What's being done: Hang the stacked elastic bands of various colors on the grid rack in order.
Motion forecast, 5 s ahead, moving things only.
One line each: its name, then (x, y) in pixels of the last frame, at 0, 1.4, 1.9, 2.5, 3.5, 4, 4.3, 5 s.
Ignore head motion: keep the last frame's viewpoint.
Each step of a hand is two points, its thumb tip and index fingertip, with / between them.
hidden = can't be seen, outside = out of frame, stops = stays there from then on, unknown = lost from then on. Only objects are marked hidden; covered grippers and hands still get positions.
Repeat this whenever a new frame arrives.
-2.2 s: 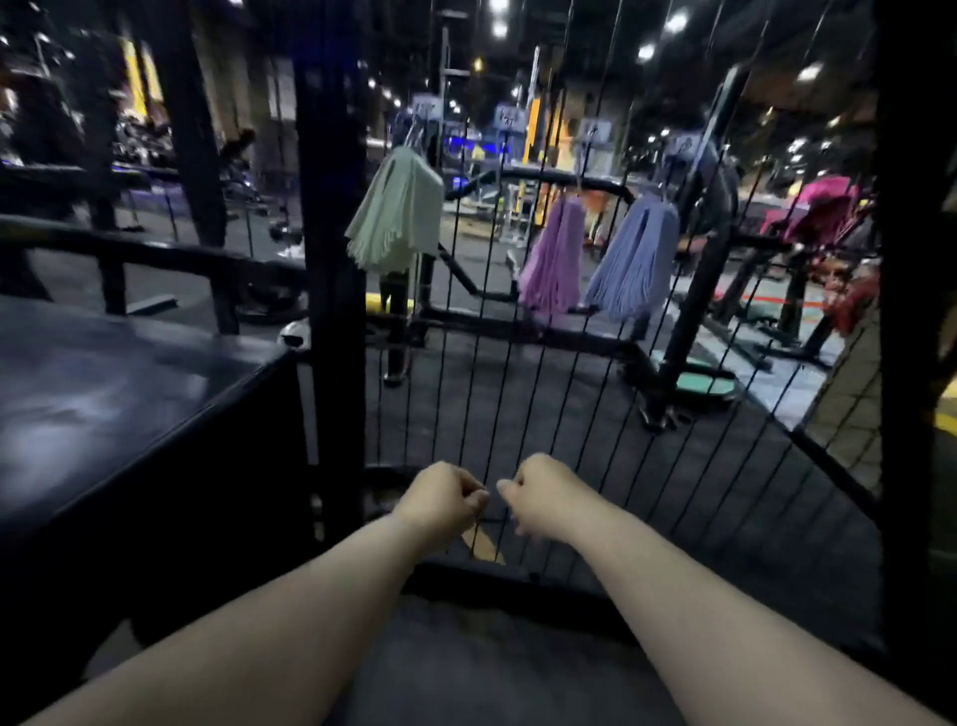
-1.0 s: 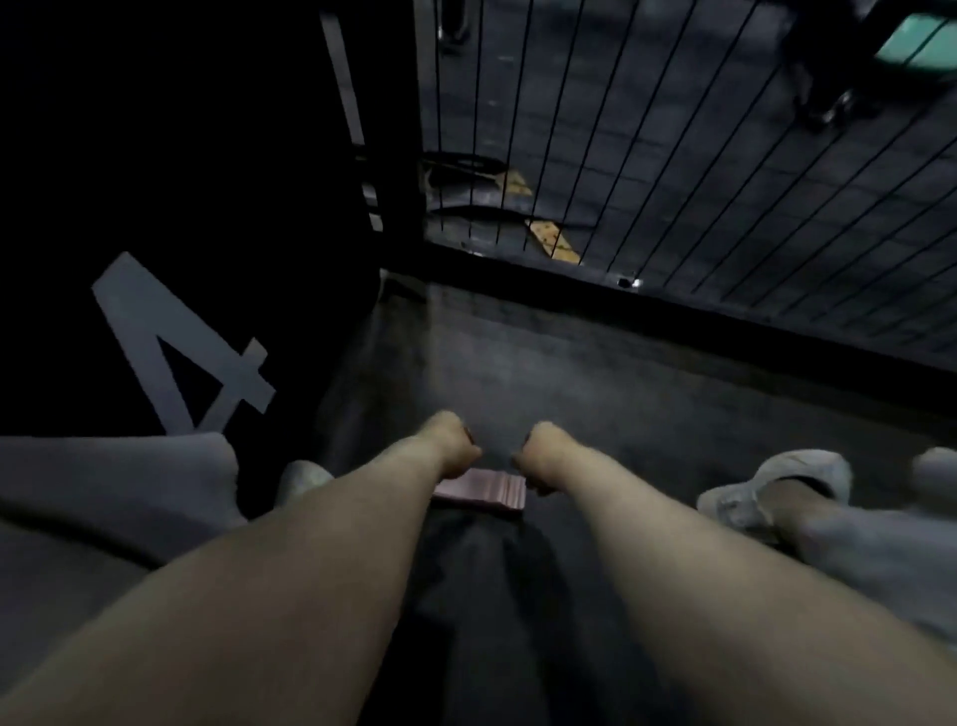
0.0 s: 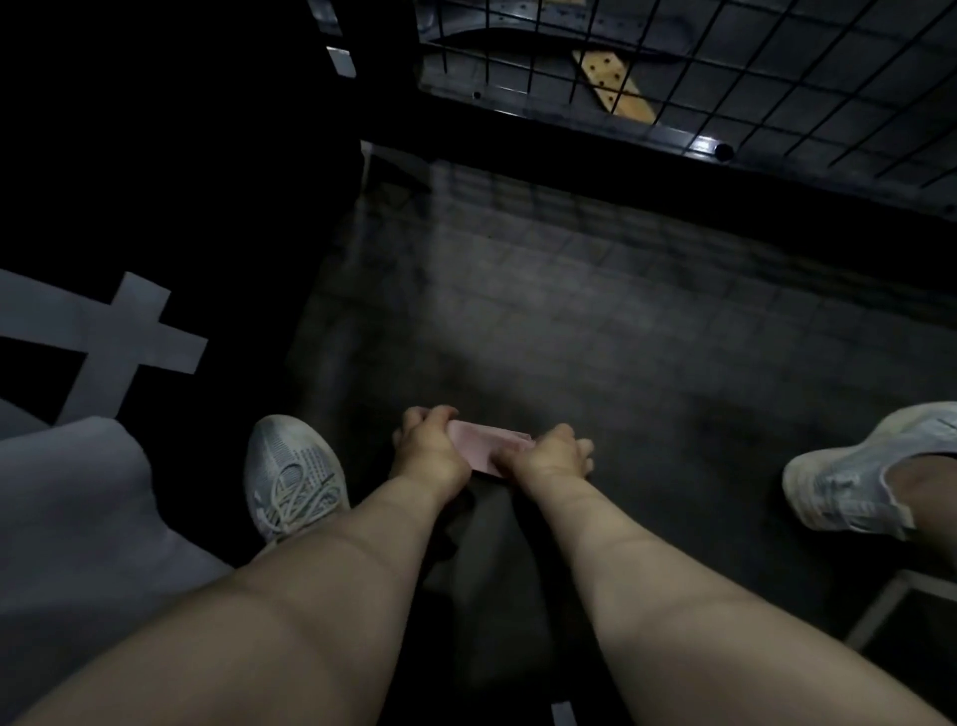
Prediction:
bundle of pink elastic bands: (487, 446) (574, 407) hidden hidden hidden hidden hidden hidden
left hand: (450, 451)/(453, 411) (631, 393)/(593, 374) unknown
right hand: (499, 449)/(550, 439) (728, 425)/(634, 325) unknown

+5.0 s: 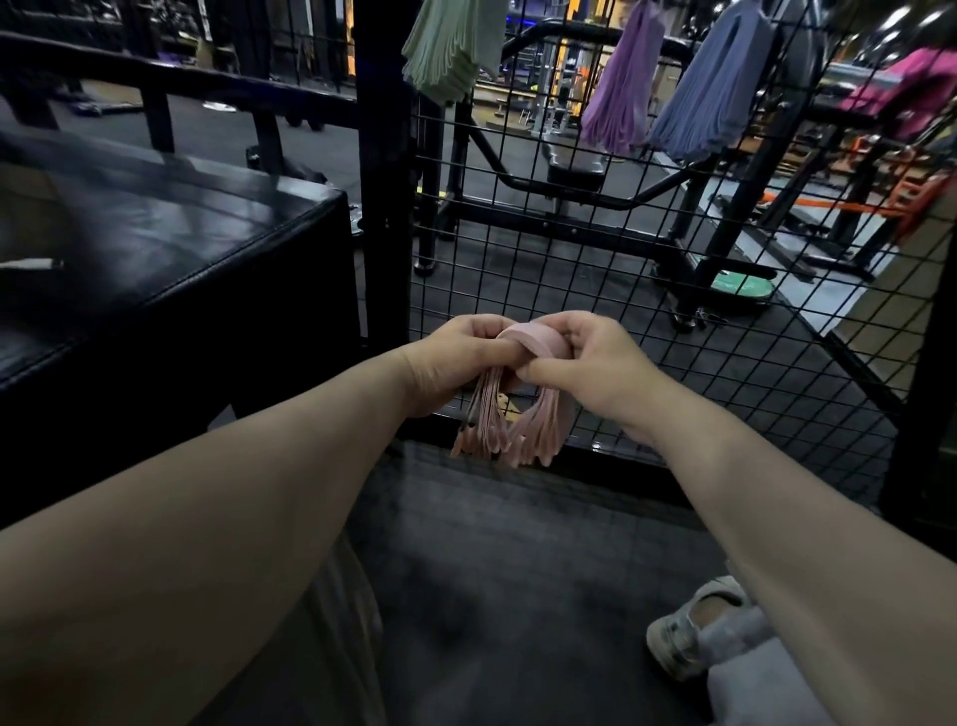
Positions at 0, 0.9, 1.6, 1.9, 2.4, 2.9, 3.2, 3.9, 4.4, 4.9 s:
bundle of pink elastic bands: (520, 401) (565, 266) (684, 167) (642, 173) (573, 104) (574, 62) (570, 38) (562, 41) (556, 60) (554, 63)
left hand: (532, 357)/(539, 349) (576, 236)/(596, 183) outside outside (552, 12)/(563, 10) outside outside outside outside outside/(555, 11)
right hand: (515, 375)/(526, 333) (568, 164)/(611, 106) outside outside (602, 6)/(591, 1) outside outside outside outside outside

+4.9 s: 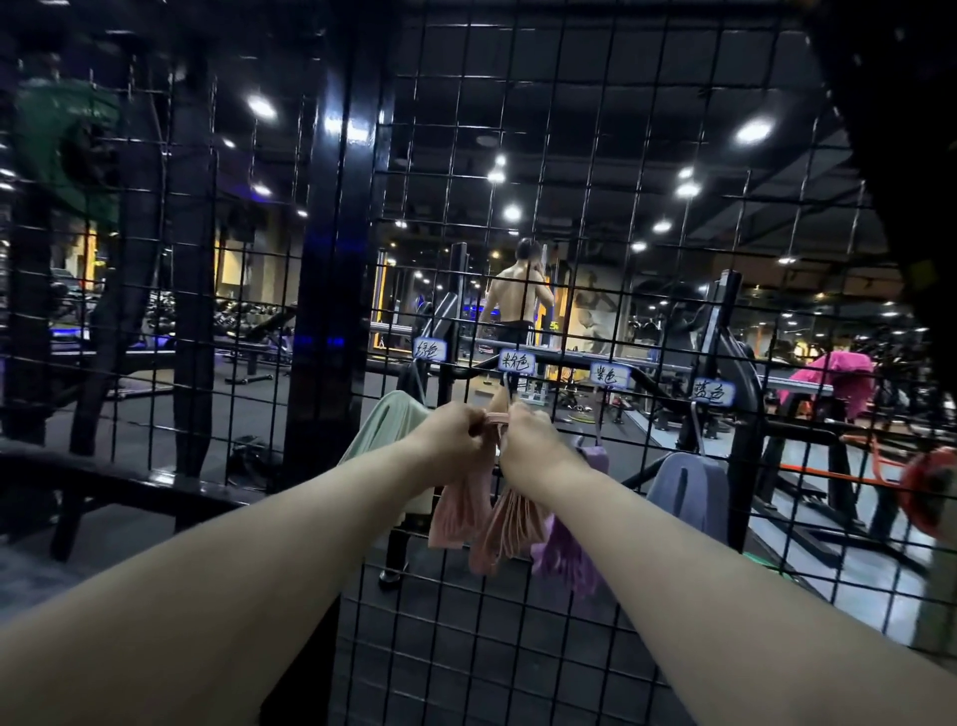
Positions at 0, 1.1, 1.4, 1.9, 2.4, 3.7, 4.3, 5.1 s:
bundle of pink elastic bands: (493, 501) (496, 508) (486, 509) (488, 507) (491, 511) (486, 483) stops
left hand: (493, 433)/(491, 451) (483, 451)/(495, 455) (485, 450)/(507, 448) (487, 450)/(500, 431) (485, 444)/(502, 429) (460, 542)/(477, 522) (459, 511)/(457, 519) (438, 529)/(454, 541)
right hand: (516, 442)/(510, 423) (507, 448)/(505, 446) (491, 439)/(502, 435) (487, 442)/(508, 437) (487, 437)/(497, 429) (486, 516)/(505, 502) (489, 532)/(477, 536) (486, 522)/(466, 543)

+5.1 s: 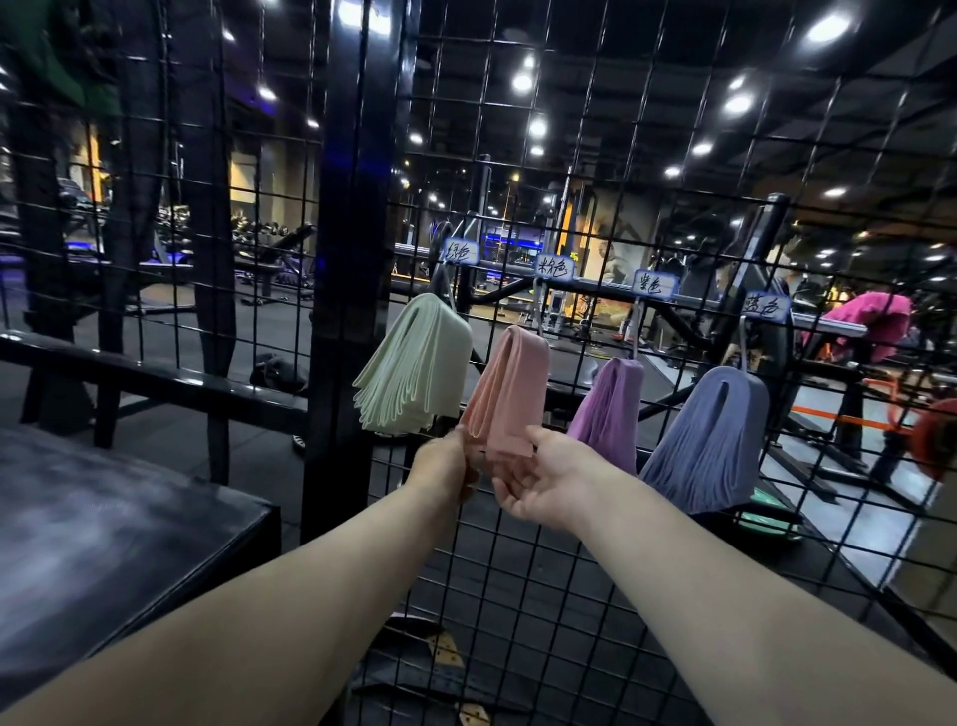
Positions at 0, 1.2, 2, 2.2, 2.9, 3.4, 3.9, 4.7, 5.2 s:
bundle of pink elastic bands: (508, 392) (513, 389) (514, 412) (510, 414) (518, 412) (520, 409) (523, 407) (519, 408) (526, 405)
left hand: (465, 433)/(481, 445) (501, 358)/(502, 357) (515, 334)/(509, 346) (518, 331)/(511, 351) (530, 332)/(519, 369) (524, 344)/(520, 373) (530, 332)/(518, 325) (513, 336)/(522, 330) (535, 342)/(522, 332)
right hand: (515, 427)/(494, 446) (516, 376)/(540, 344) (526, 361)/(526, 351) (539, 356)/(535, 358) (540, 345)/(543, 352) (554, 344)/(551, 333) (549, 332)/(552, 327) (536, 340)/(545, 346) (555, 340)/(551, 346)

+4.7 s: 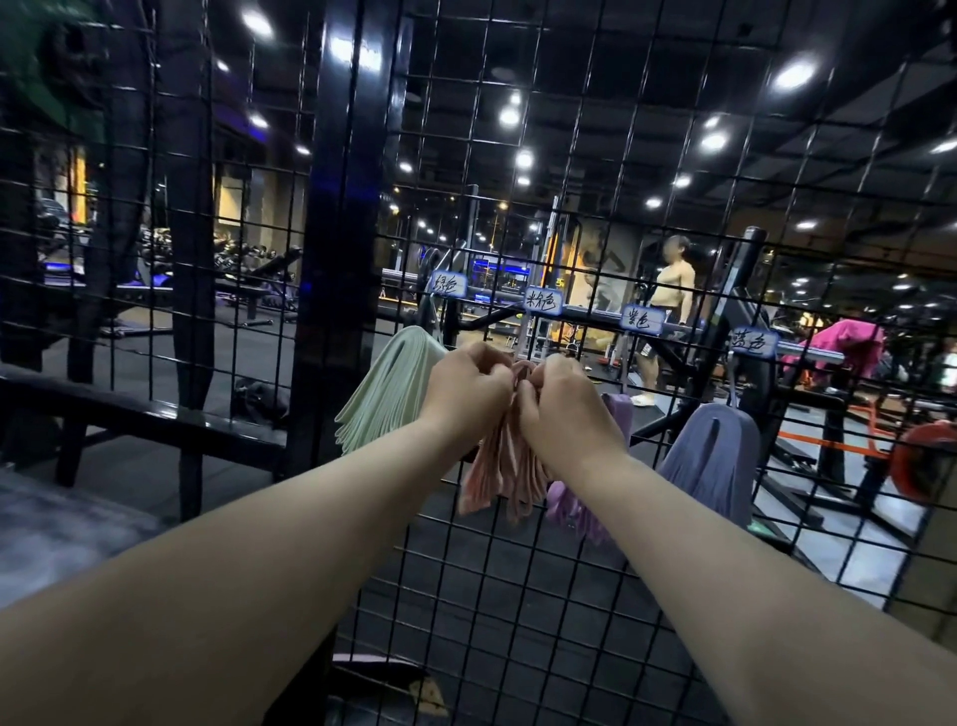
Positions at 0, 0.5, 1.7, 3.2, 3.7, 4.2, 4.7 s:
left hand: (501, 371)/(510, 365) (523, 377)/(510, 367) (512, 368)/(529, 362) (498, 398)/(518, 375) (497, 398)/(511, 398) (509, 408)/(498, 389) (514, 407)/(512, 396)
right hand: (525, 376)/(533, 382) (543, 376)/(539, 381) (509, 393)/(523, 399) (509, 436)/(519, 425) (533, 434)/(538, 443) (522, 415)/(533, 427) (519, 427)/(524, 407)

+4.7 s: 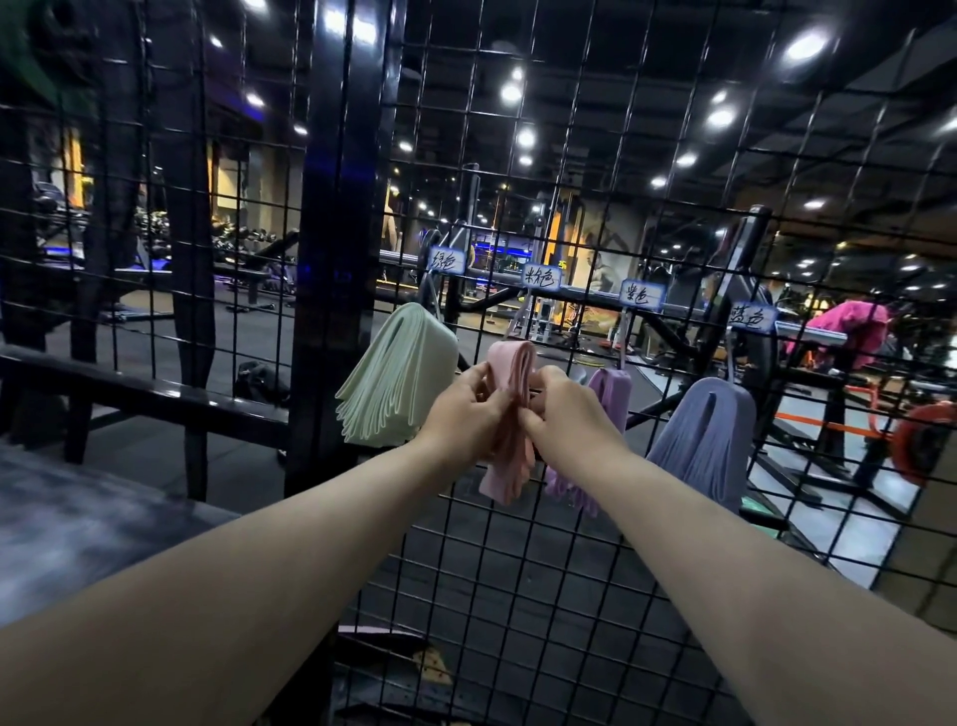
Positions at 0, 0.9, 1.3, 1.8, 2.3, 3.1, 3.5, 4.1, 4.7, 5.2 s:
bundle of pink elastic bands: (511, 416) (512, 417) (512, 418) (513, 422) (512, 423) (509, 419) (507, 421) (504, 421) (494, 423) (492, 423)
left hand: (513, 383)/(511, 373) (508, 378)/(496, 365) (507, 372)/(494, 356) (514, 378)/(500, 360) (481, 370)/(500, 339) (516, 346)/(497, 331) (513, 348)/(513, 348) (509, 344)/(509, 348) (511, 331)/(512, 341) (506, 334)/(510, 354)
right hand: (518, 402)/(523, 383) (526, 424)/(521, 381) (529, 413)/(525, 385) (537, 408)/(533, 381) (519, 391)/(515, 374) (521, 375)/(520, 359) (526, 367)/(527, 363) (526, 363)/(526, 377) (518, 367)/(519, 378) (516, 390)/(515, 393)

